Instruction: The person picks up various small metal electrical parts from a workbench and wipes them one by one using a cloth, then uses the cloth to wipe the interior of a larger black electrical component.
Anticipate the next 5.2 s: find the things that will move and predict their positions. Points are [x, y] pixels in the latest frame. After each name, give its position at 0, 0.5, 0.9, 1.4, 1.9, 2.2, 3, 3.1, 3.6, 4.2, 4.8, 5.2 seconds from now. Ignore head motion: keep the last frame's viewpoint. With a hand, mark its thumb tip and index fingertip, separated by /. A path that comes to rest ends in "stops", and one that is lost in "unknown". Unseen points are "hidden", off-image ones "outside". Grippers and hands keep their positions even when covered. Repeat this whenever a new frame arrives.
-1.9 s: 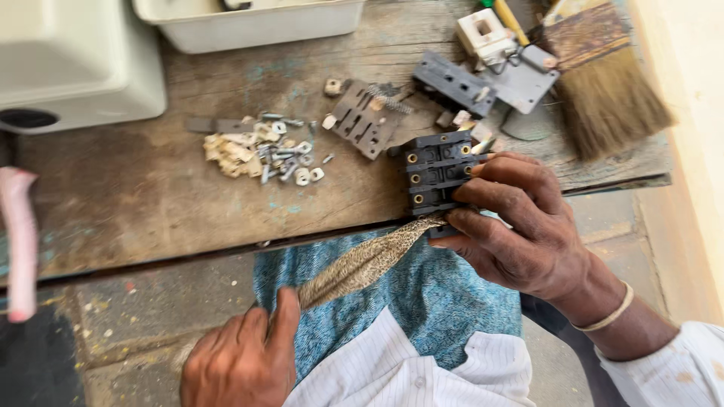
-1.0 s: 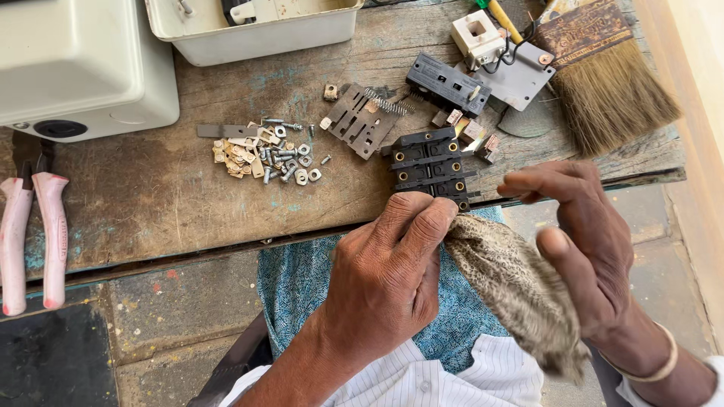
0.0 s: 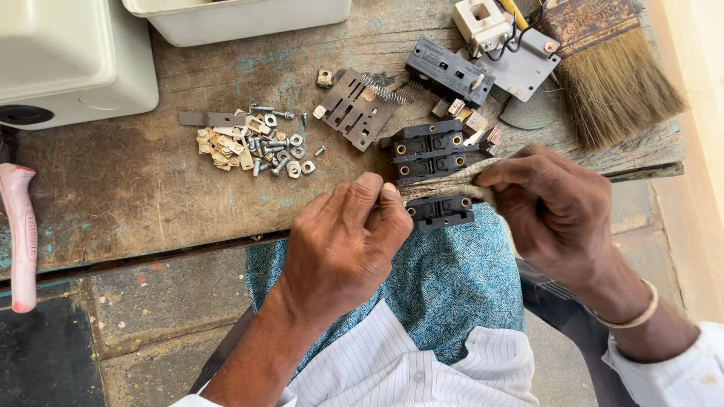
beige patterned cloth rag: [452, 185] [441, 184] [429, 184] [406, 194] [374, 211] [343, 225] [533, 261] [571, 253] [439, 164] [437, 172] [404, 173] [406, 183]
black slotted contactor housing with brass inserts: [433, 175] [433, 175] [434, 172] [432, 174] [414, 181] [413, 181] [413, 180] [413, 180] [413, 180] [413, 180] [405, 182] [410, 187]
left hand: [388, 204]/[394, 194] [392, 212]/[398, 187] [386, 206]/[403, 192] [339, 244]/[354, 202] [278, 289]/[297, 249] [241, 309]/[255, 279] [408, 229]/[422, 197] [403, 221]/[419, 182] [374, 189]/[399, 166] [363, 206]/[368, 179] [355, 204]/[367, 167] [349, 220]/[363, 173]
right hand: [490, 175]/[487, 177] [438, 231]/[456, 186] [425, 238]/[446, 182] [435, 238]/[455, 184] [425, 246]/[439, 193] [422, 244]/[441, 189] [483, 266]/[492, 177] [561, 259]/[531, 150] [488, 161]/[473, 155] [462, 194]/[454, 166] [401, 255]/[426, 171] [399, 248]/[428, 175]

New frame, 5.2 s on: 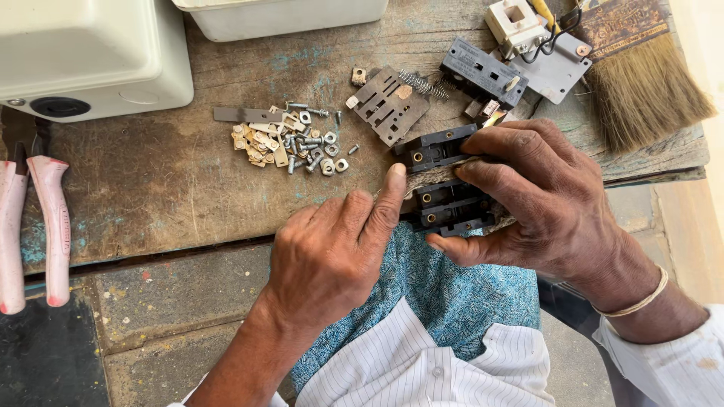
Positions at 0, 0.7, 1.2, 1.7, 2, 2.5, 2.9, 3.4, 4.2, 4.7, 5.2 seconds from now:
beige patterned cloth rag: [436, 177] [403, 194] [430, 190] [367, 224] [372, 223] [502, 176] [493, 147] [459, 153] [444, 152] [446, 157] [414, 164]
black slotted contactor housing with brass inserts: [448, 181] [444, 182] [444, 187] [442, 181] [445, 181] [456, 185] [439, 189] [439, 189] [439, 189] [439, 189] [429, 188]
left hand: [376, 214]/[395, 167] [338, 248]/[346, 215] [372, 226]/[376, 196] [287, 290]/[292, 266] [336, 235]/[357, 200] [471, 188]/[480, 155] [422, 166]/[432, 128] [415, 162]/[428, 151] [404, 156]/[413, 155] [406, 152]/[428, 155] [390, 166]/[400, 143]
right hand: [428, 242]/[461, 170] [421, 237]/[455, 171] [423, 233]/[454, 171] [419, 239]/[465, 170] [419, 237]/[483, 144] [462, 198]/[491, 141] [542, 139]/[524, 124] [516, 146]/[492, 148] [502, 156]/[484, 141] [464, 160]/[477, 150] [409, 214]/[432, 160]

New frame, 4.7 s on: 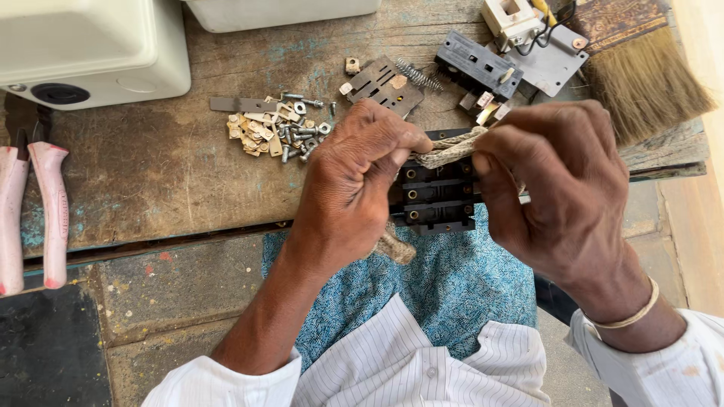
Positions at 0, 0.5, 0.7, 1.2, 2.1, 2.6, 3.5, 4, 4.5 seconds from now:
beige patterned cloth rag: [448, 149] [416, 155] [413, 157] [406, 161] [413, 165] [404, 167] [496, 158] [491, 189] [559, 250]
black slotted contactor housing with brass inserts: [438, 182] [430, 180] [427, 177] [433, 184] [438, 186] [436, 187] [440, 175] [442, 169] [482, 190]
left hand: [408, 144]/[430, 147] [392, 158]/[402, 135] [392, 161]/[407, 131] [372, 171]/[401, 133] [366, 193]/[407, 133] [322, 230]/[356, 179] [471, 178]/[467, 159] [479, 220]/[475, 190] [497, 241]/[488, 142]
right hand: [465, 152]/[479, 143] [410, 206]/[434, 152] [421, 189]/[419, 149] [437, 190]/[431, 151] [408, 225]/[442, 151] [412, 224]/[449, 151] [429, 217]/[487, 142] [426, 220]/[496, 133] [623, 244]/[581, 189]

